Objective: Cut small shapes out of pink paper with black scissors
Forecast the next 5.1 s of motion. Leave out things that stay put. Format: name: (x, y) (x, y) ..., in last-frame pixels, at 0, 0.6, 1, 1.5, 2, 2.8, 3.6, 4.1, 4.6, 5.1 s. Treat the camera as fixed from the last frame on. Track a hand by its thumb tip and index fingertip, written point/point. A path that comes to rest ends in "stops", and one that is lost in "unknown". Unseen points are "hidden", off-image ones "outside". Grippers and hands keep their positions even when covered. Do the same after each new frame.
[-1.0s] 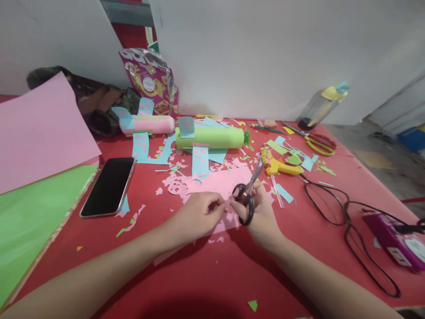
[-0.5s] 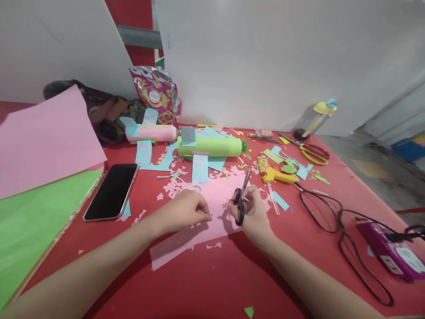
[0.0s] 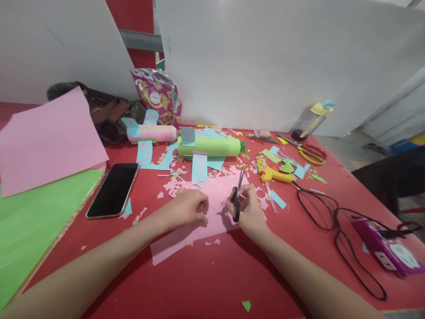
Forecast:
black-handled scissors: (238, 195) (235, 197) (236, 197) (237, 198) (241, 197) (232, 201) (231, 200) (242, 192) (230, 202) (220, 209)
rectangular piece of pink paper: (214, 191) (214, 191) (209, 186) (209, 187) (215, 184) (221, 190) (221, 189) (206, 163) (200, 157) (199, 153)
left hand: (208, 217)/(203, 214) (195, 184)/(191, 188) (191, 173)/(193, 177) (196, 173)/(190, 179) (201, 187)/(197, 184) (219, 206)/(215, 186) (218, 208)/(211, 183) (194, 172)/(183, 153) (194, 165)/(183, 157) (199, 168)/(182, 167)
right hand: (227, 203)/(239, 196) (226, 205)/(237, 197) (227, 205)/(237, 197) (227, 206)/(238, 198) (229, 202)/(241, 197) (228, 208)/(235, 201) (229, 206)/(238, 200) (233, 196)/(243, 196) (220, 211)/(232, 206) (217, 221)/(222, 215)

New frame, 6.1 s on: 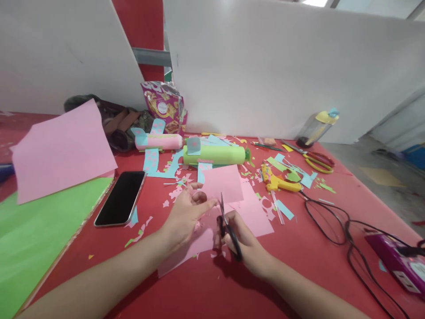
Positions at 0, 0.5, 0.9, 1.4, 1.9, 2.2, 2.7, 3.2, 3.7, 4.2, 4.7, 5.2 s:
black-handled scissors: (224, 223) (224, 223) (223, 223) (223, 224) (223, 224) (223, 224) (225, 223) (224, 223) (221, 228) stops
rectangular piece of pink paper: (222, 184) (221, 183) (222, 184) (224, 183) (225, 184) (226, 187) (229, 191) (231, 192) (227, 196) (218, 199) (214, 203) (215, 209)
left hand: (218, 197)/(202, 186) (219, 198)/(203, 190) (217, 197)/(202, 185) (215, 197)/(202, 181) (216, 198)/(203, 183) (218, 200)/(205, 186) (218, 201)/(205, 186) (215, 202)/(204, 180) (209, 203)/(202, 172) (200, 206)/(201, 170) (199, 208)/(201, 169) (201, 218)/(208, 175)
right hand: (225, 233)/(227, 229) (225, 230)/(226, 228) (224, 232)/(227, 230) (221, 234)/(227, 233) (223, 234)/(227, 230) (225, 236)/(227, 230) (225, 233)/(229, 230) (226, 233)/(228, 230) (222, 241)/(230, 232) (214, 247)/(230, 231) (228, 237)/(228, 236) (228, 243)/(227, 237)

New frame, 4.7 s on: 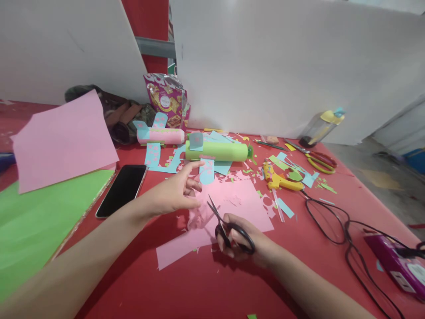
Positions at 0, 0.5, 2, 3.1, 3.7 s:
black-handled scissors: (223, 224) (221, 226) (229, 212) (249, 200) (250, 199)
rectangular piece of pink paper: (216, 198) (217, 205) (212, 232) (215, 186) (188, 165)
small pink paper piece: hidden hidden (217, 209) (193, 186) (178, 170)
left hand: (201, 203)/(204, 165) (203, 213)/(210, 171) (200, 217)/(216, 213) (193, 186)/(200, 168) (179, 166)/(179, 149)
right hand: (231, 232)/(230, 232) (230, 238)/(228, 233) (224, 213)/(233, 219) (245, 201)/(245, 209) (246, 200)/(247, 209)

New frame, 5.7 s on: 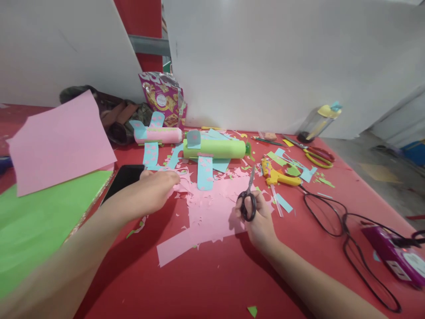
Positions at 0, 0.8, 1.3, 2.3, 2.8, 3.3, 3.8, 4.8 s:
black-handled scissors: (249, 194) (243, 197) (241, 204) (247, 201) (242, 202) (244, 202) (245, 203) (229, 210)
small pink paper piece: hidden (211, 203) (219, 214) (227, 210) (226, 214) (226, 213) (228, 214) (219, 184)
right hand: (246, 195)/(247, 203) (241, 202)/(244, 205) (225, 215)/(242, 207) (230, 211)/(247, 206) (227, 218)/(242, 206) (228, 215)/(243, 206) (228, 218)/(243, 207) (236, 227)/(227, 216)

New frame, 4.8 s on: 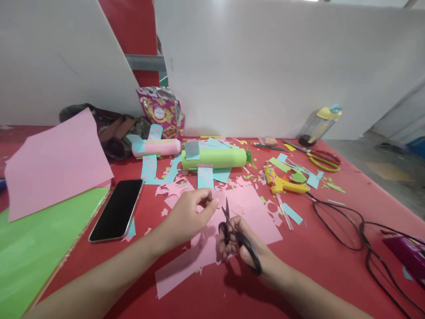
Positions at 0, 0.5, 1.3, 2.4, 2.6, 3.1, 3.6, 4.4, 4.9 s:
small pink paper piece: (220, 199) (220, 203) (220, 204) (219, 204) (219, 204) (219, 206) stops
left hand: (217, 199)/(211, 212) (217, 203)/(211, 217) (218, 206)/(213, 221) (218, 205)/(211, 220) (217, 205)/(210, 219) (218, 208)/(210, 222) stops

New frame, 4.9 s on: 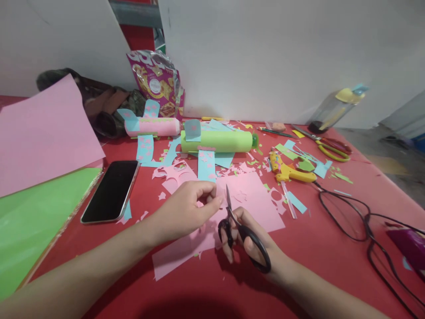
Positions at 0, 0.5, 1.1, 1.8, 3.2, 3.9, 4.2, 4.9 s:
black-handled scissors: (232, 218) (232, 217) (234, 215) (233, 216) (233, 218) (261, 204) stops
small pink paper piece: (222, 195) (223, 195) (225, 198) (225, 201) (227, 204) (235, 216) stops
left hand: (221, 197)/(210, 211) (224, 196)/(215, 212) (226, 197)/(221, 211) (230, 201)/(223, 221) (229, 200)/(223, 220) (236, 214)/(228, 233) (236, 213)/(230, 234) (237, 213)/(236, 234)
right hand: (248, 239)/(236, 232) (247, 237)/(237, 229) (246, 235)/(238, 229) (245, 235)/(237, 231) (232, 230)/(239, 227) (239, 217)/(260, 208) (240, 216)/(260, 209) (241, 217)/(262, 213)

